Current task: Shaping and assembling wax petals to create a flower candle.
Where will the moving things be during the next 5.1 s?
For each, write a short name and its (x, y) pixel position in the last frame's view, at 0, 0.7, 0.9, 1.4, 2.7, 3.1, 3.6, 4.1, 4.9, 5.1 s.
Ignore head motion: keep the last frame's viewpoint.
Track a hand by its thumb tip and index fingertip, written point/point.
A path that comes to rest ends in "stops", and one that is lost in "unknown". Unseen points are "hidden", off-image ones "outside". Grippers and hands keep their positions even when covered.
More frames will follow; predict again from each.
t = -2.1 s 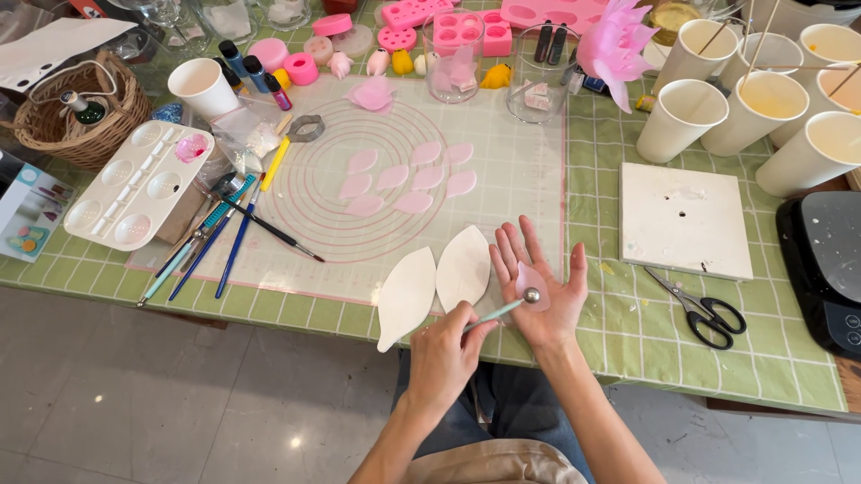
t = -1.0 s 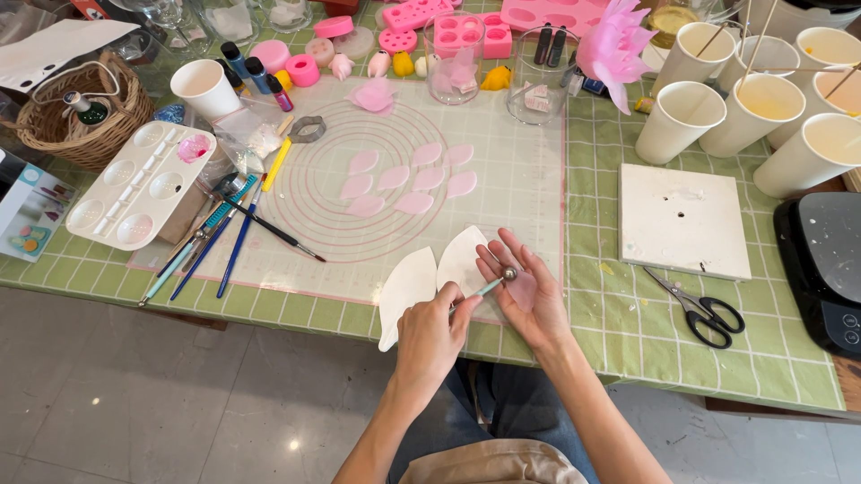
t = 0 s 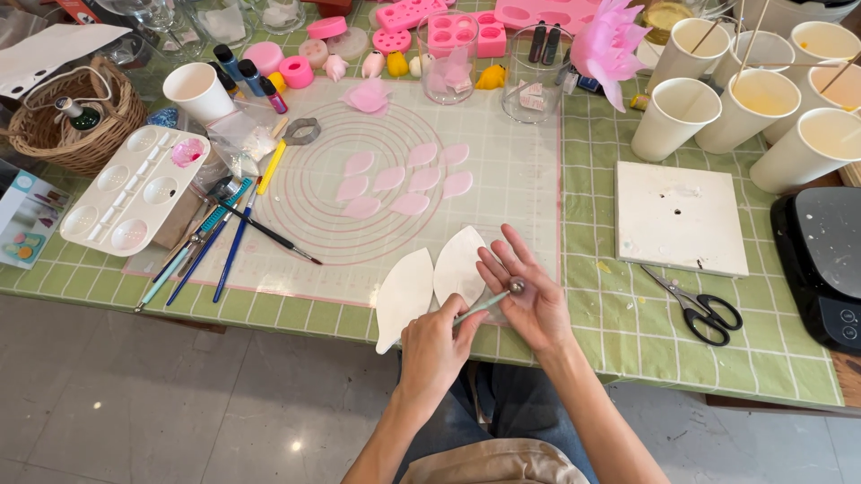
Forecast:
teal metal ball tool: (482, 307) (492, 306) (490, 298) (488, 292) (496, 317) (497, 321) (352, 271) (345, 286) stops
pink wax petal: (519, 294) (520, 289) (521, 292) (526, 287) (527, 284) (524, 284) (526, 275) (493, 291) (480, 274) (482, 277)
left hand: (486, 314)/(464, 319) (497, 310)/(479, 306) (494, 302)/(475, 311) (493, 296)/(482, 304) (495, 324)/(487, 323) (486, 329)/(486, 323) (357, 275)/(346, 276) (467, 285)/(456, 270) (479, 262)/(467, 265) (482, 264)/(469, 266)
right hand: (520, 263)/(505, 230) (548, 252)/(502, 227) (549, 245)/(504, 234) (576, 242)/(512, 232) (547, 268)/(512, 240) (525, 275)/(504, 257) (534, 266)/(509, 246) (487, 317)/(470, 253) (497, 285)/(478, 286) (493, 297)/(475, 286)

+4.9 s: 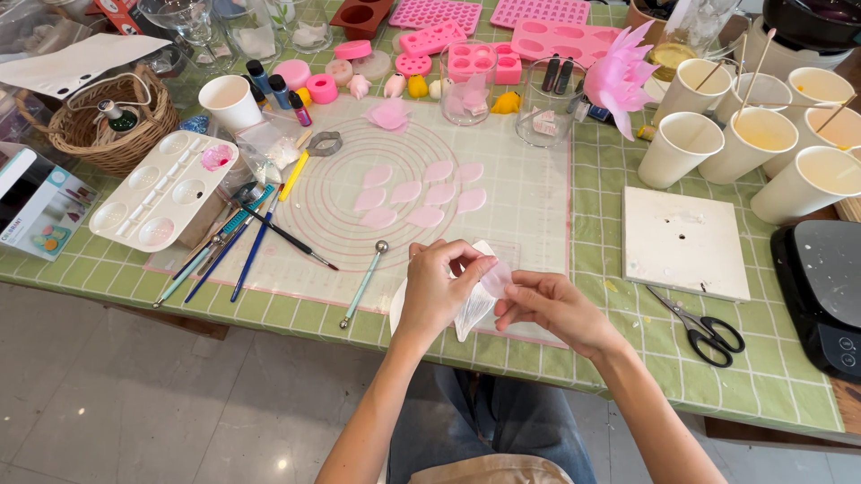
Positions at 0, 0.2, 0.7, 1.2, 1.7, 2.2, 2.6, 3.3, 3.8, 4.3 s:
pink wax petal: (495, 278) (496, 282) (501, 281) (507, 284) (509, 288) (507, 287) (513, 279) (504, 265) stops
left hand: (496, 266)/(484, 269) (498, 268)/(485, 270) (486, 271)/(495, 258) (493, 271)/(501, 263) (492, 270)/(502, 264) (492, 270)/(499, 264) (502, 274)/(501, 237) (508, 273)/(501, 229) stops
right hand: (510, 290)/(491, 291) (506, 301)/(488, 292) (514, 283)/(493, 287) (511, 284)/(489, 287) (517, 282)/(495, 291) (520, 284)/(498, 291) (523, 280)/(511, 280) (519, 286)/(521, 275) (521, 288)/(525, 278) (524, 287)/(518, 272)

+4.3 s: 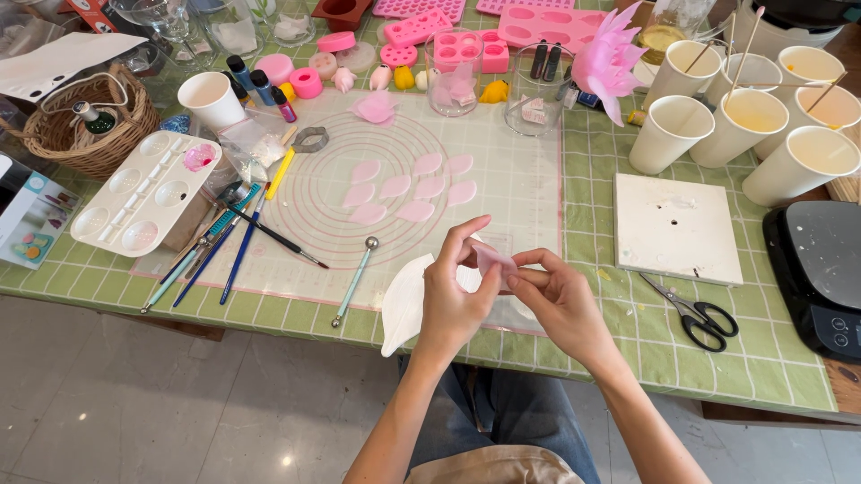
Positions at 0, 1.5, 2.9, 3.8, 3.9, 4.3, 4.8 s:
pink wax petal: (492, 258) (507, 265) (495, 278) (500, 272) (500, 276) (503, 282) (495, 264)
left hand: (498, 267)/(489, 220) (427, 241)/(432, 250) (471, 267)/(472, 257) (482, 264)/(485, 250) (489, 268)/(489, 257) (496, 271)/(497, 264) (487, 263)/(480, 265)
right hand: (514, 282)/(507, 266) (529, 270)/(514, 257) (508, 276)/(492, 267) (510, 271)/(501, 261) (509, 270)/(502, 258) (511, 266)/(504, 259) (506, 278)/(503, 257)

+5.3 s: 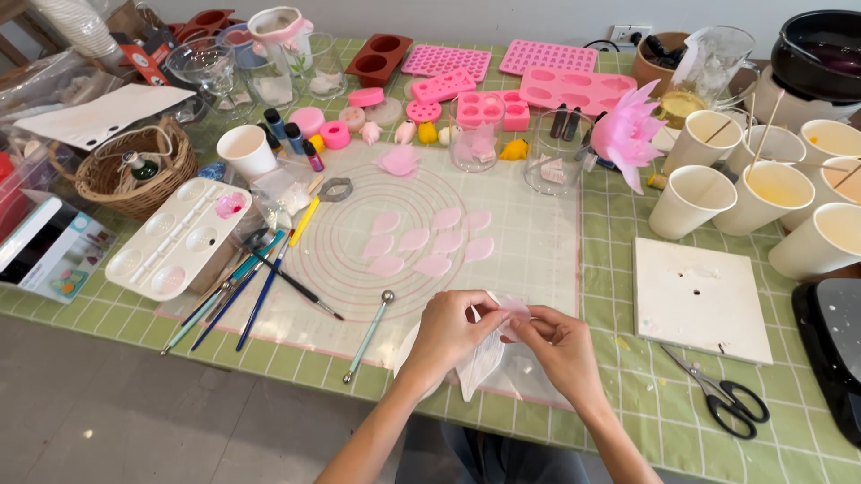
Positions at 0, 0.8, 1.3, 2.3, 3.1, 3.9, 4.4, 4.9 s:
pink wax petal: (511, 316) (422, 193) (425, 203) stops
left hand: (506, 314)/(500, 314) (422, 190)/(416, 193) (372, 193)/(370, 188) (723, 304)/(706, 298) (595, 275)/(592, 265) (589, 281)/(590, 277) (597, 265)/(590, 260) (455, 209)/(456, 205)
right hand: (519, 323)/(513, 313) (574, 320)/(563, 301) (641, 321)/(627, 311) outside (846, 147)/(858, 143) (846, 142)/(859, 135) (854, 153)/outside (829, 183)/(825, 170)

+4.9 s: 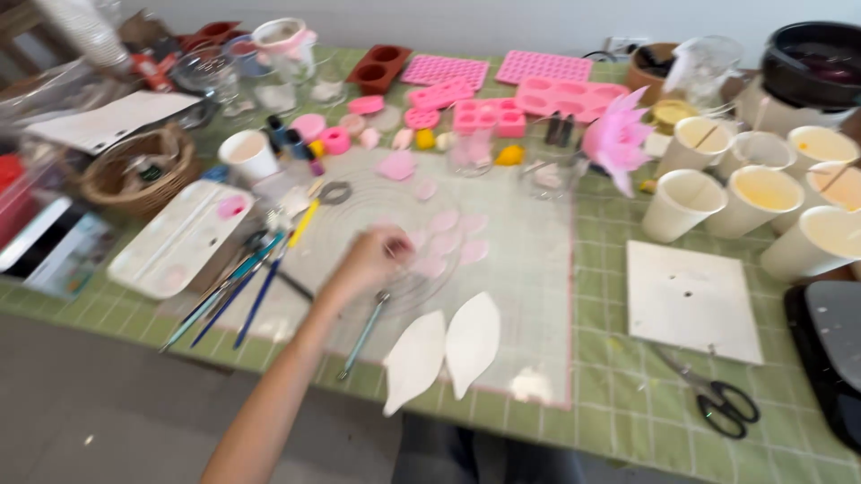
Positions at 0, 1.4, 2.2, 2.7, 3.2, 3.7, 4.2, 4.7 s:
pink wax petal: hidden (357, 281) (337, 284) (424, 443) (430, 450) (439, 445) (438, 451) (447, 411)
left hand: (407, 254)/(408, 250) (352, 273)/(358, 264) (341, 273)/(339, 268) (432, 431)/(436, 412) (438, 437)/(439, 419) (439, 445)/(445, 425) (433, 442)/(440, 421) (432, 422)/(434, 405)
right hand: (813, 234)/(809, 219) (501, 373)/(492, 365) (500, 372)/(492, 365) (442, 482)/(452, 460) outside outside outside/(440, 482) (465, 435)/(465, 426)

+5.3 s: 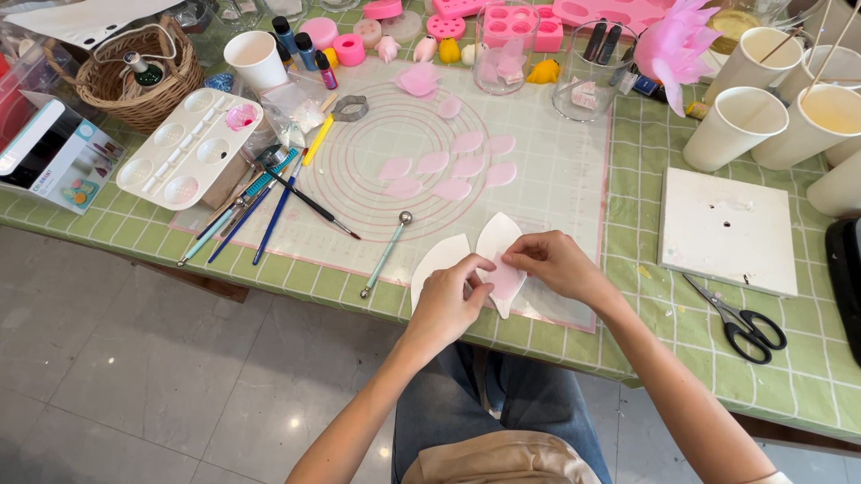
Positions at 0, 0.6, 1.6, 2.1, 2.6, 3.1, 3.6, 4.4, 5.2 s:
white petal veiner mold half: (436, 269) (441, 275) (448, 276) (449, 281) (519, 252) (507, 262) (507, 263) (505, 260) (502, 256)
left hand: (490, 287)/(490, 268) (430, 277)/(422, 261) (440, 288)/(419, 251) (442, 280)/(434, 245) (514, 259)/(515, 241) (491, 261)/(483, 238) (492, 265)/(480, 243) (495, 322)/(494, 308) (495, 314)/(496, 301)
right hand: (508, 257)/(506, 262) (511, 261)/(514, 248) (493, 291)/(502, 257) (523, 251)/(515, 246) (529, 224)/(516, 222) (515, 238)/(517, 225) (514, 240)/(517, 229) (512, 246)/(519, 232) (527, 315)/(513, 282)

